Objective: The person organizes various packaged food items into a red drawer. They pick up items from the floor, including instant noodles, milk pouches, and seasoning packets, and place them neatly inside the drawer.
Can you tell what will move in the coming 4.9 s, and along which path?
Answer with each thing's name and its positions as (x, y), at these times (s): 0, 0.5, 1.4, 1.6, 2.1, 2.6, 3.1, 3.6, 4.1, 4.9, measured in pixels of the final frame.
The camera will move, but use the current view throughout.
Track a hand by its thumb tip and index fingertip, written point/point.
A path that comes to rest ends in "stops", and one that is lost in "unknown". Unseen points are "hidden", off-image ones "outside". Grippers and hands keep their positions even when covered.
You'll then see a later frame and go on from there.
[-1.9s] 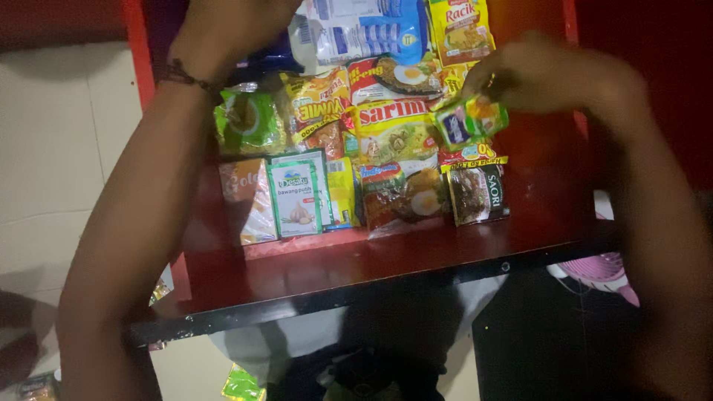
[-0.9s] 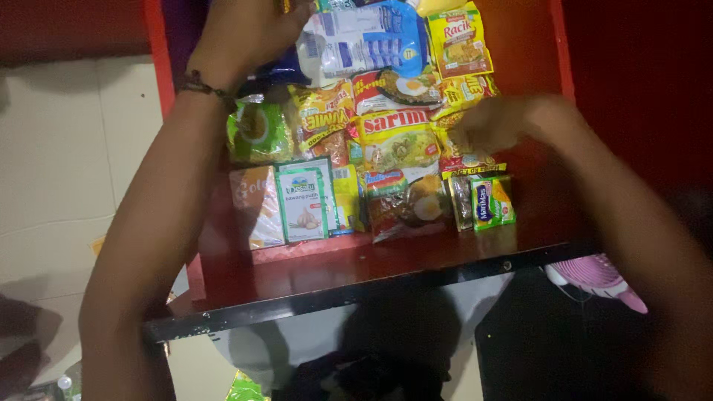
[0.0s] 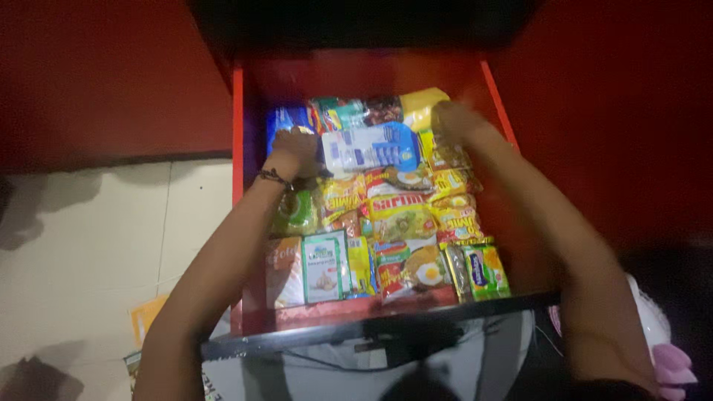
left hand: (326, 177)/(311, 149) (325, 172)/(314, 145) (325, 174)/(311, 148) (322, 177)/(313, 158) (327, 182)/(318, 163) (333, 160)/(327, 150) (343, 168)/(341, 155) (371, 179)/(370, 151) (372, 180)/(366, 156) (358, 186)/(355, 165)
right hand: (438, 132)/(435, 108) (445, 123)/(441, 104) (442, 127)/(430, 104) (426, 135)/(428, 110) (416, 119)/(427, 104) (419, 118)/(423, 107) (414, 119)/(409, 114) (419, 119)/(410, 118) (432, 125)/(416, 118) (403, 186)/(404, 170)

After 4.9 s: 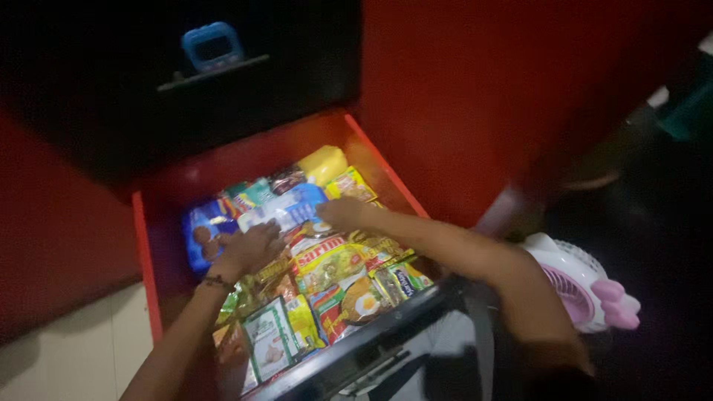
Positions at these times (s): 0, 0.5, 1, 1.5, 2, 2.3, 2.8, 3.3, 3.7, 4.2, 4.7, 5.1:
left hand: (282, 244)/(277, 227) (266, 250)/(262, 242) outside outside outside outside outside outside outside outside outside outside
right hand: (325, 229)/(321, 215) (322, 219)/(318, 216) (316, 202)/(308, 198) outside outside outside (127, 390)/(111, 383) (129, 391)/(114, 383) (129, 400)/(115, 394) outside/(118, 396) outside/(119, 397) outside

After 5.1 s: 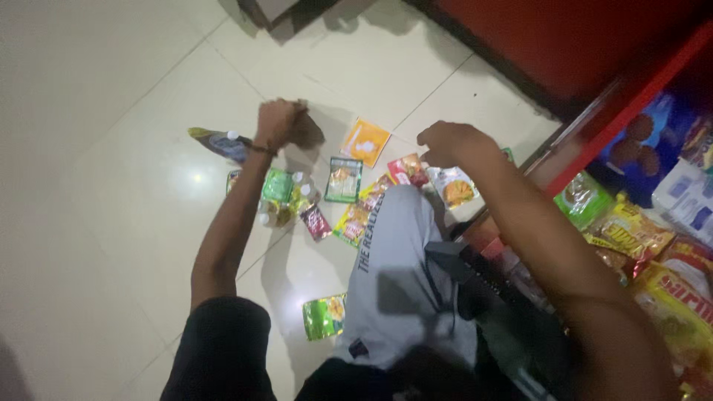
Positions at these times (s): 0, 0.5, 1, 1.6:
maroon Sedaap pouch: (303, 126) (346, 111) (679, 196) outside
left hand: (304, 112)/(298, 114) (348, 93)/(342, 89) outside outside
right hand: (429, 161)/(423, 144) (429, 140)/(430, 121) outside outside

